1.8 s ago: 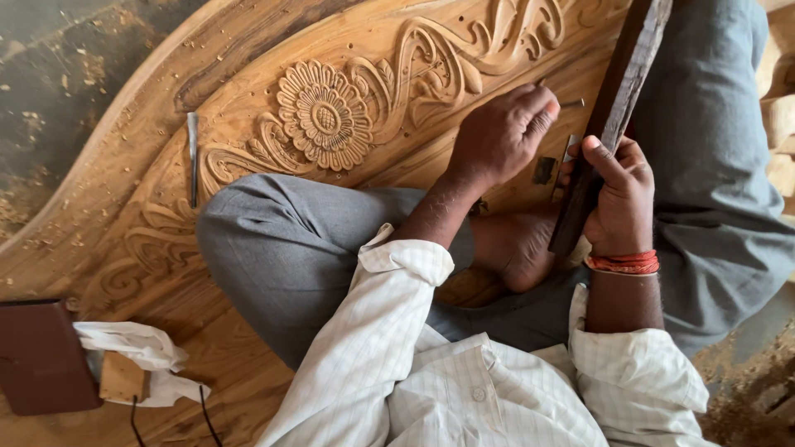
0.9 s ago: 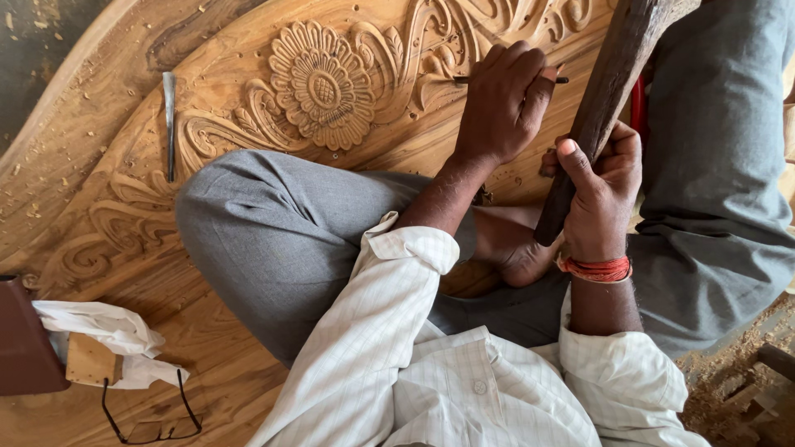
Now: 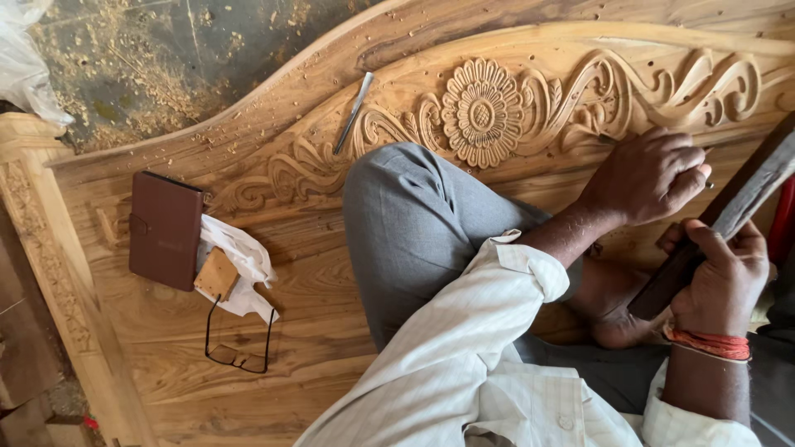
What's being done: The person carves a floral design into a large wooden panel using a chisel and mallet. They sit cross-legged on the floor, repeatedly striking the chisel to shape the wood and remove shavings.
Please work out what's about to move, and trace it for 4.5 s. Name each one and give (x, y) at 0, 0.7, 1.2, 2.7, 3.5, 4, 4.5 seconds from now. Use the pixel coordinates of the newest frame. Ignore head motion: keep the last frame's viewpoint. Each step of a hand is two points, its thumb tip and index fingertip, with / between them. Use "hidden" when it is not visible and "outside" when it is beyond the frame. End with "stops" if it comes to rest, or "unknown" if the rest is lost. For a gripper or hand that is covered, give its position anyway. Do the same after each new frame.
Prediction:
dark wooden mallet stick: (720, 217) (723, 222) (716, 247) (766, 221) (739, 217) (788, 253) (786, 242)
thin dark metal chisel: (656, 161) (647, 178) (661, 188) (656, 150) (649, 165) (637, 195) (626, 206)
left hand: (709, 174)/(696, 160) (696, 198)/(676, 197) (716, 203)/(698, 198) (714, 148)/(696, 154) (705, 179)/(686, 177) (692, 209)/(672, 208) (684, 208)/(659, 211)
right hand: (693, 225)/(708, 225) (706, 228)/(713, 232) (722, 228)/(731, 232) (723, 232)/(750, 222) (698, 229)/(718, 224) (758, 248)/(769, 241) outside

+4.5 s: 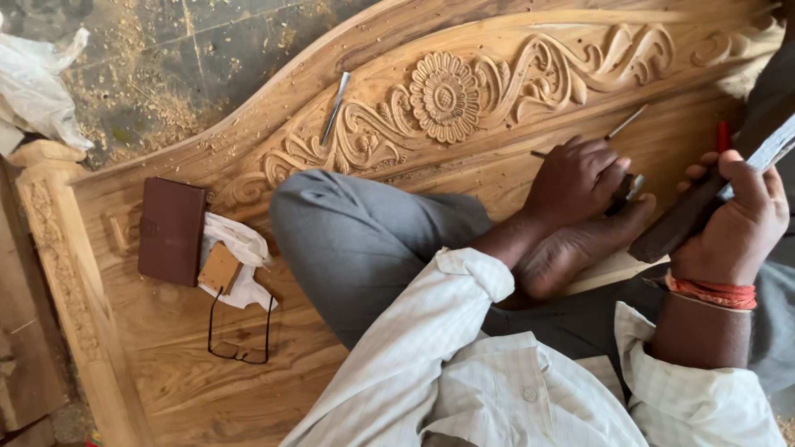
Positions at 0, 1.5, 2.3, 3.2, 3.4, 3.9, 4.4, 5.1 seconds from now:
dark wooden mallet stick: (720, 186) (731, 124) (720, 126) (708, 125) (680, 127) (702, 129) (676, 135) (669, 141)
thin dark metal chisel: (578, 168) (607, 117) stops
left hand: (627, 163)/(609, 170) (653, 110)/(642, 118) (652, 102)/(638, 118) (652, 100)/(638, 117) (651, 99)/(637, 113) (654, 95)/(640, 111) (654, 96)/(645, 108) (656, 97)/(647, 106)
right hand: (731, 165)/(735, 166) (679, 150)/(726, 120) (662, 155)/(733, 128) (633, 163)/(717, 140) (629, 165)/(705, 138) (641, 163)/(721, 137) (634, 161)/(705, 136) (635, 164)/(699, 144)

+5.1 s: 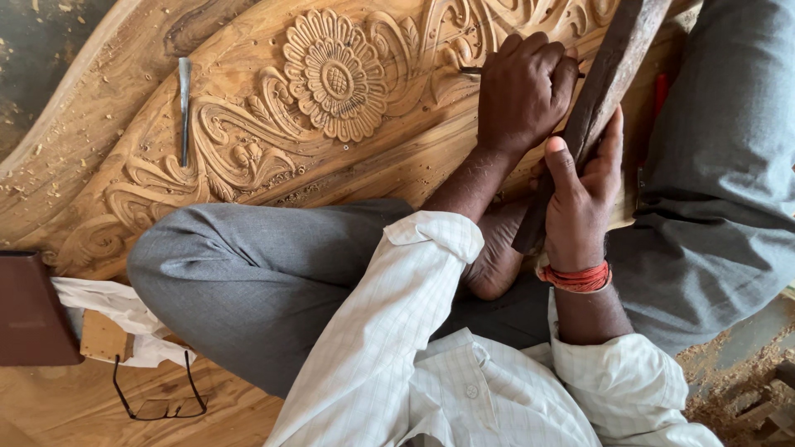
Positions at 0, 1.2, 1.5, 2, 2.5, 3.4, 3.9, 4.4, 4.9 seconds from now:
thin dark metal chisel: (522, 72) (516, 68) (518, 71) (517, 66) (514, 66) (511, 57) (508, 53) (507, 53) (380, 1)
left hand: (573, 52)/(563, 61) (565, 52)/(550, 63) (565, 51)/(549, 62) (564, 44)/(549, 62) (562, 41)/(547, 62) (553, 29)/(541, 51) (549, 23)/(537, 48) (547, 24)/(536, 50) outside/(398, 5)
right hand: (561, 144)/(621, 107) (562, 142)/(606, 105) (557, 147)/(609, 107) (561, 144)/(615, 109) (560, 142)/(618, 107) (559, 137)/(610, 90) (564, 130)/(616, 85) (559, 134)/(606, 85) (584, 127)/(629, 80)

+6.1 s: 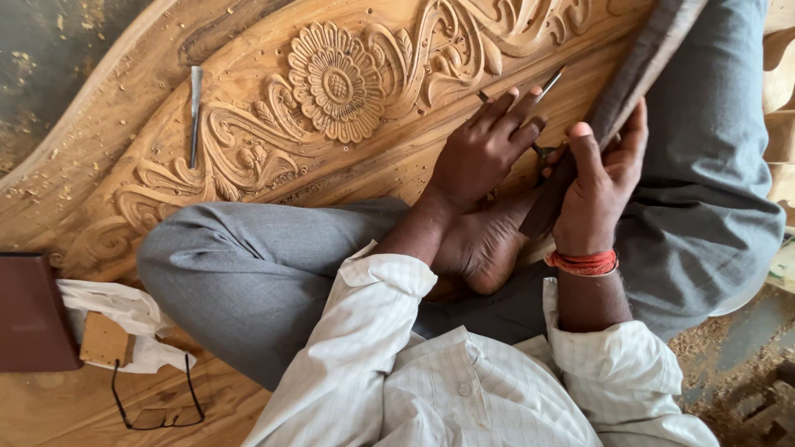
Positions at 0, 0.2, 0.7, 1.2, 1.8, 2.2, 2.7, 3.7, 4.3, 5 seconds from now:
dark wooden mallet stick: (615, 106) (612, 105) (622, 115) (582, 122) (586, 112) (585, 111) (543, 117) (607, 109) (678, 128) (735, 179)
thin dark metal chisel: (512, 124) (490, 102) (494, 82) (491, 84) (488, 82) (482, 91) (475, 101) (431, 49) (396, 107) (346, 135)
left hand: (514, 127)/(536, 111) (508, 104)/(507, 106) (513, 85)/(514, 79) (505, 86)/(502, 88) (510, 87)/(506, 80) (500, 100)/(502, 94) (495, 104)/(499, 99) (408, 33)/(411, 13) (384, 89)/(364, 68) (511, 193)/(511, 186)
right hand: (577, 128)/(630, 87) (579, 127)/(631, 87) (577, 138)/(633, 110) (536, 150)/(598, 121) (528, 156)/(596, 125) (514, 164)/(594, 131) (496, 170)/(574, 134) (554, 149)/(630, 108) (640, 137)/(710, 105) (761, 159)/outside

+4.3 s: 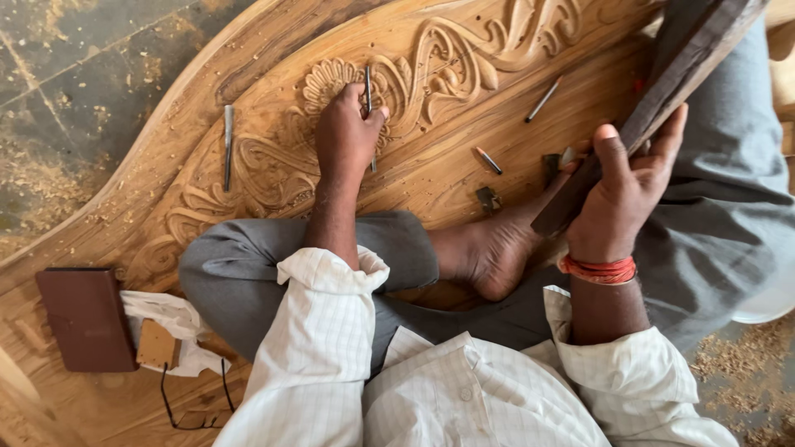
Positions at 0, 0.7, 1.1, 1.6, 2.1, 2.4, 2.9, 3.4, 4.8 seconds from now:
dark wooden mallet stick: (646, 118) (727, 166) (665, 188) (647, 174) (630, 161) (694, 143) (634, 190) (632, 184) (632, 84)
thin dark metal chisel: (370, 118) (346, 134) stops
flat steel blade with taped middle: (563, 164) (563, 164) (563, 164) (548, 162) (486, 156) (472, 175) (492, 161) (530, 172) (499, 74)
left hand: (381, 110)/(363, 94) (505, 196)/(505, 190) (549, 196)/(532, 191) (544, 172)/(540, 171) (504, 175)/(498, 171) (486, 162)/(492, 152) (502, 158)/(498, 143) (547, 181)/(544, 153) (530, 68)/(533, 62)
right hand: (607, 129)/(679, 94) (747, 143)/outside (710, 151)/(700, 152) (641, 139)/(644, 135) (643, 130)/(687, 117) (670, 144)/(765, 118) (682, 156)/(657, 152) (668, 154)/(656, 147) (592, 136)/(662, 85)

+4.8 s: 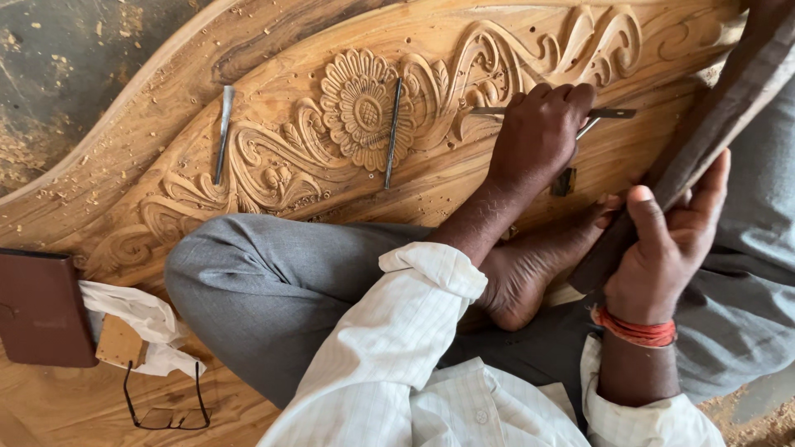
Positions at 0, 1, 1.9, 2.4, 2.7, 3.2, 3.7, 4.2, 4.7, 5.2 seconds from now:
dark wooden mallet stick: (689, 149) (649, 147) (664, 193) (651, 169) (653, 166) (638, 164) (636, 166) (639, 165) (640, 165) (615, 166)
thin dark metal chisel: (393, 133) (393, 133) (393, 134) (532, 117) (589, 128) (553, 127) (544, 131) stops
flat steel blade with taped middle: (553, 112) hidden (316, 137) stops
left hand: (576, 103)/(581, 98) (470, 61)/(470, 65) (386, 131)/(376, 135) (522, 110)/(551, 98) (600, 128)/(617, 117) (594, 120)/(584, 119) (585, 122)/(572, 129) (581, 122)/(571, 128) (582, 121)/(570, 128) (577, 117)/(568, 122)
right hand: (640, 196)/(717, 153) (603, 191)/(665, 144) (618, 215)/(686, 170) (610, 198)/(672, 153) (612, 192)/(670, 155) (601, 188)/(666, 148) (599, 193)/(663, 156) (598, 193)/(666, 159) (596, 193)/(670, 162) (575, 202)/(653, 165)

